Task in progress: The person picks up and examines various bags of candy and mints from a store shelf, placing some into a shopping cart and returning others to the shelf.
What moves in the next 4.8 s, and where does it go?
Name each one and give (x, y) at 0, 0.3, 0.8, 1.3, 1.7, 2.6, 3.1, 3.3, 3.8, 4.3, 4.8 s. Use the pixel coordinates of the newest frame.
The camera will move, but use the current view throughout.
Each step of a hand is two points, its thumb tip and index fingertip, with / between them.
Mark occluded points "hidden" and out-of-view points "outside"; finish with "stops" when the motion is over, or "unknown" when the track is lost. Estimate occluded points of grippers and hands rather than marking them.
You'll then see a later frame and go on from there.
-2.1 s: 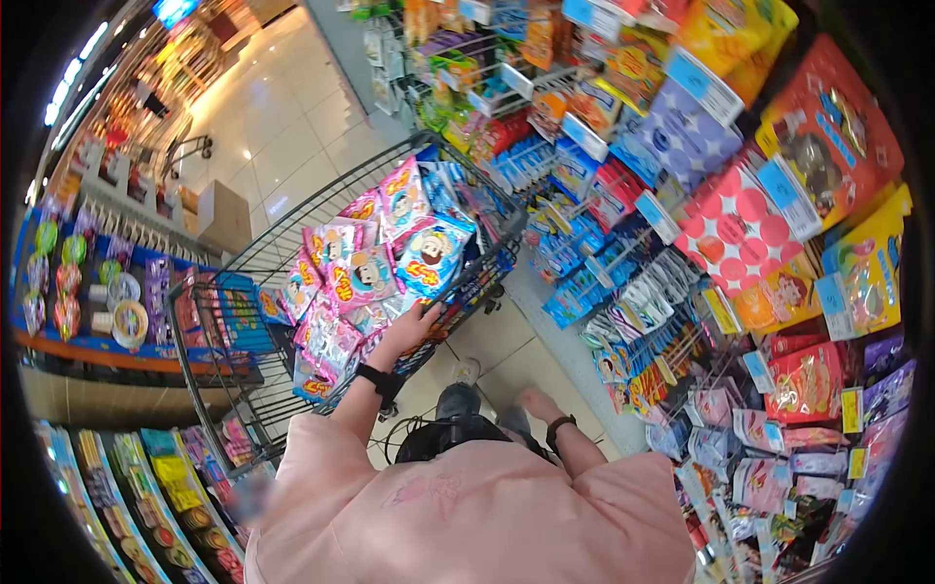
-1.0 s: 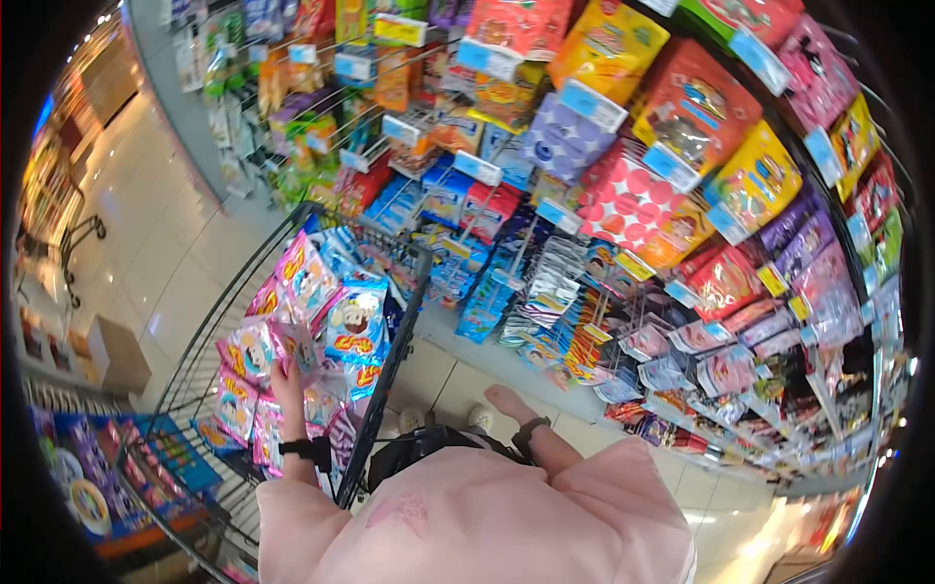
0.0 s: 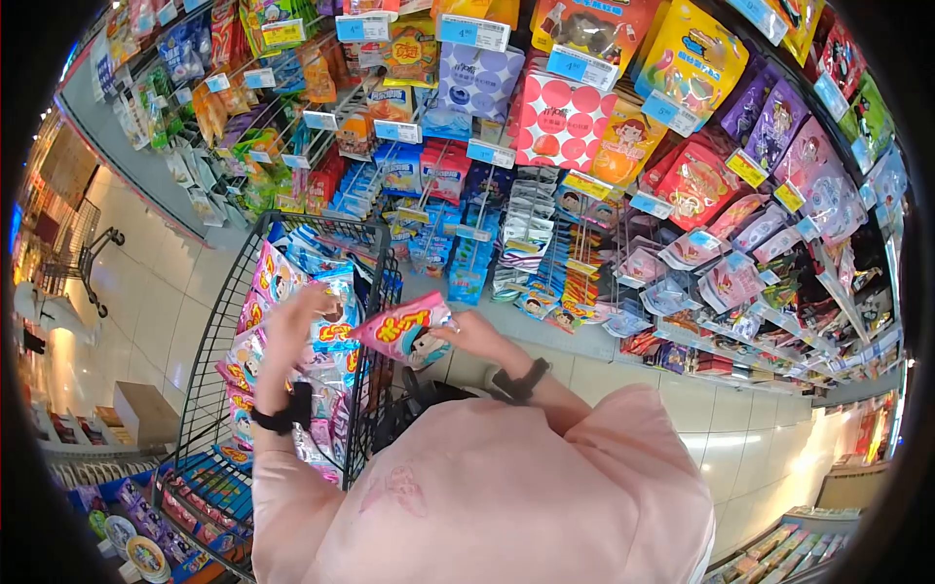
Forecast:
pink Pop candy bag: (409, 331) (443, 301) (486, 300) (460, 304) (424, 309) (462, 294) (460, 301) (487, 305) (639, 337) (653, 336) (630, 340)
pink Pop candy bag: (244, 361) (249, 357) (259, 351) (252, 345) (280, 307) (442, 296) (436, 300) (444, 298) (576, 314) (571, 327) (538, 348)
pink Pop candy bag: (278, 277) (278, 277) (278, 277) (278, 277) (280, 280) (286, 284) (283, 256) (327, 240) (560, 301) (557, 315) (523, 309)
left hand: (317, 305)/(325, 294) (248, 310)/(239, 309) (277, 370)/(254, 366) (264, 351)/(261, 349) (272, 325)/(266, 329) (297, 295)/(279, 306) (287, 284)/(278, 275) (322, 282)/(317, 266) (563, 342)/(559, 325) (580, 374)/(570, 351) (537, 374)/(527, 355)
right hand: (435, 334)/(441, 327) (465, 313)/(468, 308) (501, 312)/(505, 320) (482, 316)/(489, 320) (454, 311)/(458, 311) (500, 304)/(502, 303) (496, 311)/(498, 312) (517, 311)/(512, 311) (633, 337)/(624, 332) (634, 344)/(624, 343) (618, 355)/(617, 348)

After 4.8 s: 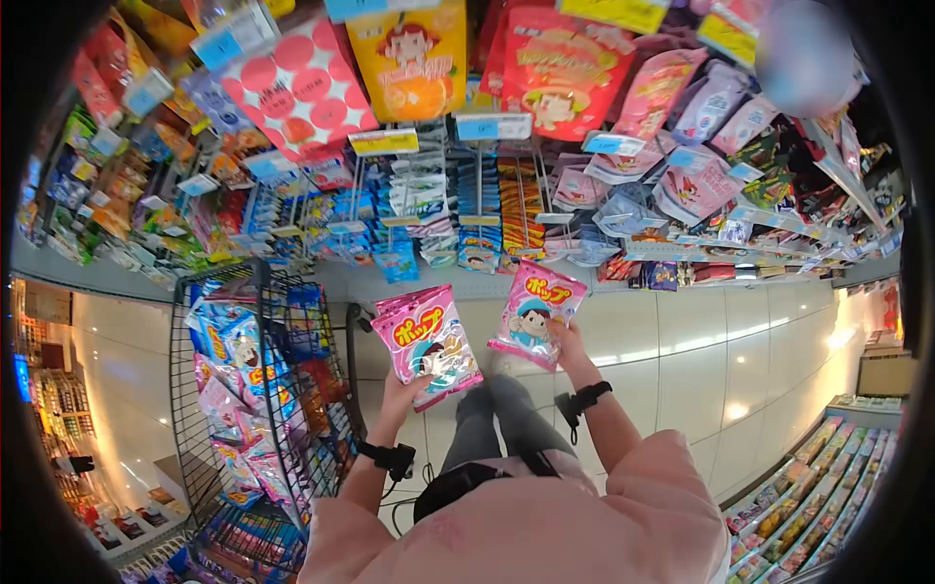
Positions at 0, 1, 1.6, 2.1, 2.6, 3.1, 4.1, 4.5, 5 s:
pink Pop candy bag: (539, 314) (497, 249) (482, 233) (484, 214) (484, 214) (484, 214) hidden hidden hidden
pink Pop candy bag: (428, 346) (490, 341) (488, 326) (479, 307) (519, 256) (522, 252) (518, 206) stops
pink Pop candy bag: (397, 307) (479, 323) (478, 310) (462, 290) (479, 310) (479, 314) (490, 302) (525, 250) (537, 248)
left hand: (431, 379)/(421, 356) (509, 373)/(497, 362) (512, 356)/(499, 346) (499, 335)/(486, 327) (487, 339)/(485, 336) (488, 343)/(487, 339) (493, 331)/(494, 327) stops
right hand: (550, 320)/(551, 310) (551, 247)/(544, 247) (538, 214)/(530, 215) (508, 298)/(505, 302) (555, 253)/(551, 255) (558, 249)/(554, 250) (513, 297)/(509, 296) (548, 245)/(545, 244) (559, 238)/(557, 236)

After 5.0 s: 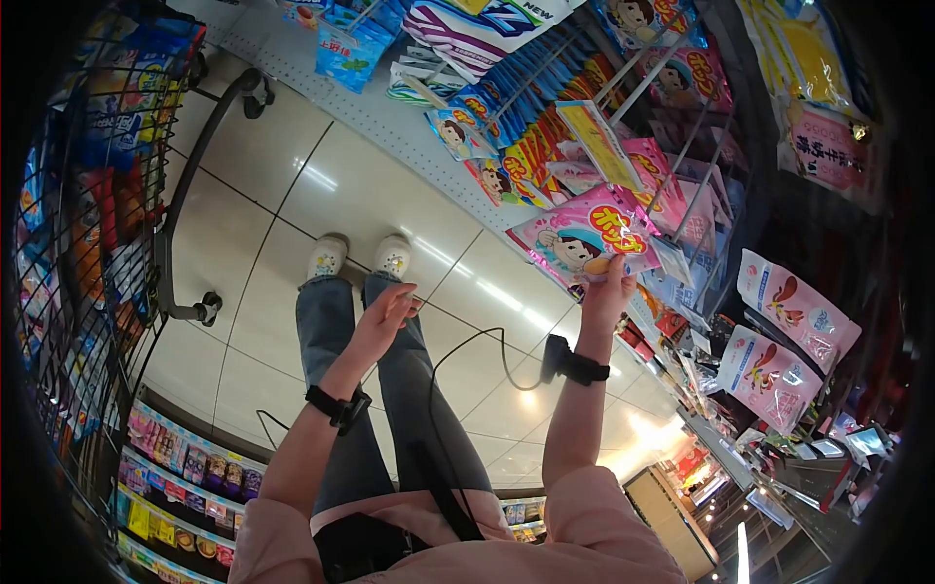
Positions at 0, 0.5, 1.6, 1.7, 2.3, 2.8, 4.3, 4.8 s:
pink Pop candy bag: (584, 238) (588, 228) (658, 161) (659, 152) hidden hidden hidden hidden
right hand: (622, 257)/(620, 248) (622, 245)/(620, 238) (597, 188)/(604, 173) (550, 232)/(554, 215) (374, 314)/(371, 283) unknown

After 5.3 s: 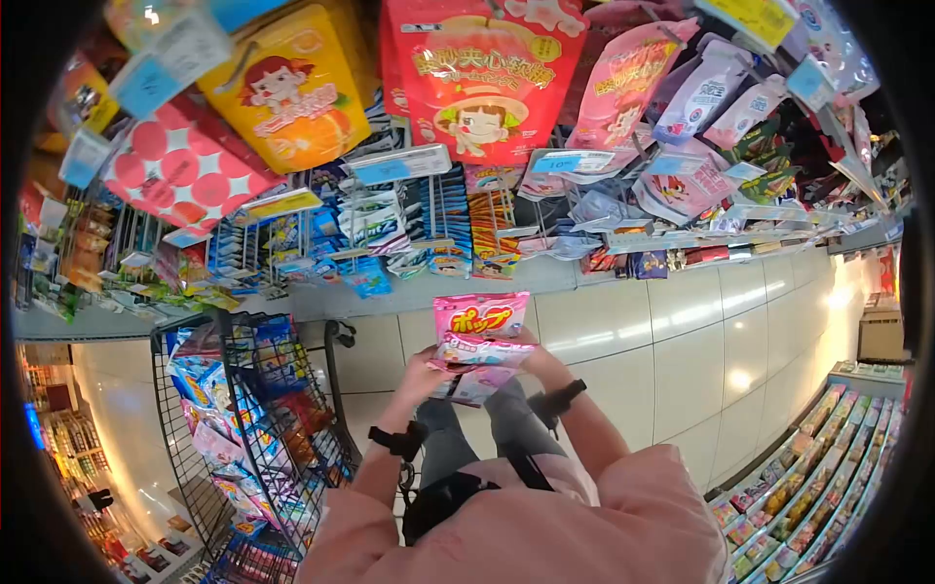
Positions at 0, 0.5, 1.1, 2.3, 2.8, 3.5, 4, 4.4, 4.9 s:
pink Pop candy bag: (482, 318) (498, 269) (487, 265) (480, 195) stops
pink Pop candy bag: (482, 353) (465, 338) (446, 365) (432, 335) (425, 348) (464, 374) (470, 372) (474, 329) (518, 265)
pink Pop candy bag: (475, 384) (465, 358) (447, 381) (449, 373) (458, 376) (459, 396) (464, 380) (464, 372) (481, 368)
left hand: (459, 372)/(454, 354) (453, 361)/(449, 355) (438, 385)/(433, 383) (432, 366)/(433, 363) (433, 371)/(425, 361) (456, 377)/(459, 372) (450, 379)/(455, 368) (450, 370)/(452, 362) (469, 374)/(472, 371)
right hand: (489, 339)/(482, 331) (530, 260)/(521, 267) (528, 248)/(516, 251) (470, 319)/(458, 335) (473, 339)/(466, 338) (484, 349)/(468, 340) (489, 366)/(487, 365) (495, 337)/(486, 331) (533, 293)/(529, 284)

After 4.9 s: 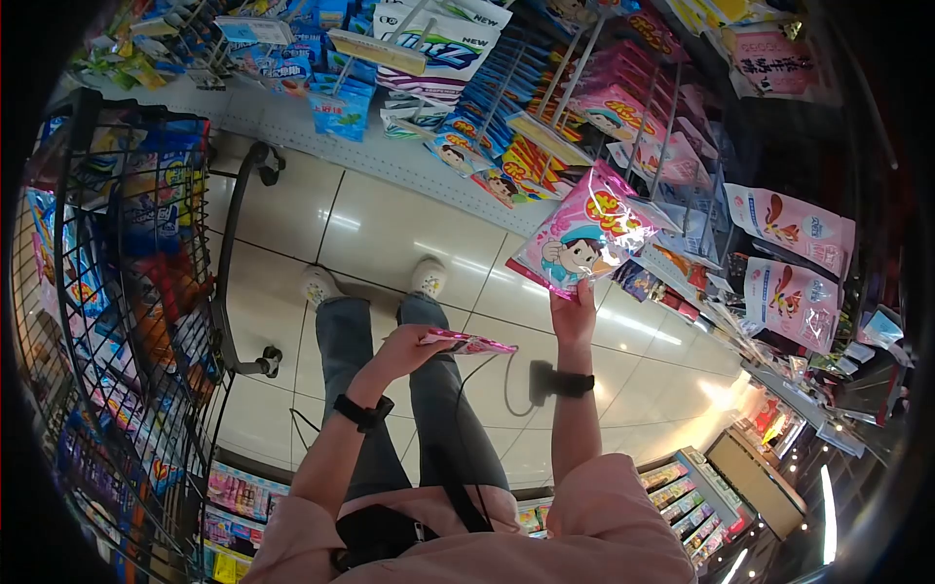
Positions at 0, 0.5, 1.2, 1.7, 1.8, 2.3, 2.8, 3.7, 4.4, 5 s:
pink Pop candy bag: (587, 232) (577, 224) (574, 222) (558, 219) (535, 237) (490, 255) (505, 259) (561, 225) (580, 187) (610, 110)
pink Pop candy bag: (467, 343) (461, 337) (461, 332) (470, 338) (484, 336) (481, 330) (474, 326) (517, 274) (550, 236) (555, 198)
left hand: (449, 345)/(450, 338) (445, 336)/(445, 331) (447, 330)/(444, 326) (457, 332)/(456, 326) (466, 325)/(470, 316) (461, 329)/(465, 316) (457, 326)/(468, 318) (511, 270)/(511, 263) (546, 226)/(537, 221) (541, 198)/(529, 203)
right hand: (586, 281)/(583, 262) (582, 267)/(579, 251) (593, 260)/(586, 245) (585, 270)/(581, 251) (563, 280)/(558, 259) (556, 254)/(549, 235) (534, 249)/(560, 232) (609, 230)/(607, 226) (636, 190)/(633, 185) (652, 132)/(647, 129)

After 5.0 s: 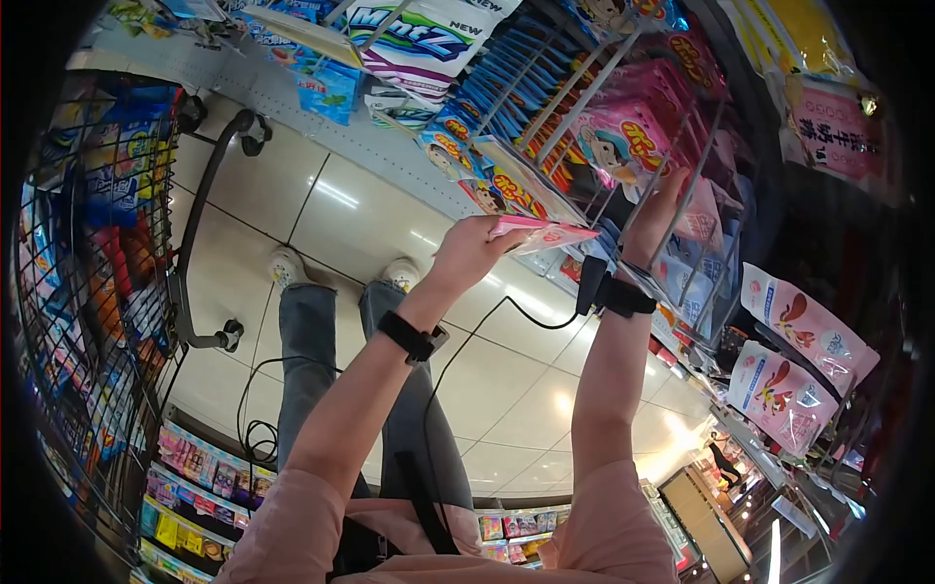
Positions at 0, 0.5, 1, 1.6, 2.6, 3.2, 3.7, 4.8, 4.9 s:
pink Pop candy bag: (541, 234) (520, 267) (549, 246) (617, 260) (626, 155) (613, 108) (636, 146) stops
left hand: (521, 234)/(507, 236) (511, 239)/(496, 213) (534, 293)/(529, 248) (579, 246)/(603, 234) (503, 222)/(498, 199) (300, 298)/(300, 293) (183, 332)/(180, 315) (72, 436)/(79, 429) (62, 419)/(66, 412)
right hand: (672, 176)/(667, 171) (558, 256)/(552, 250) (535, 297)/(546, 272) (660, 261)/(652, 257) (695, 199)/(688, 198) (687, 154)/(676, 125) (586, 268)/(580, 256) (56, 429)/(58, 413) (57, 425)/(58, 408)

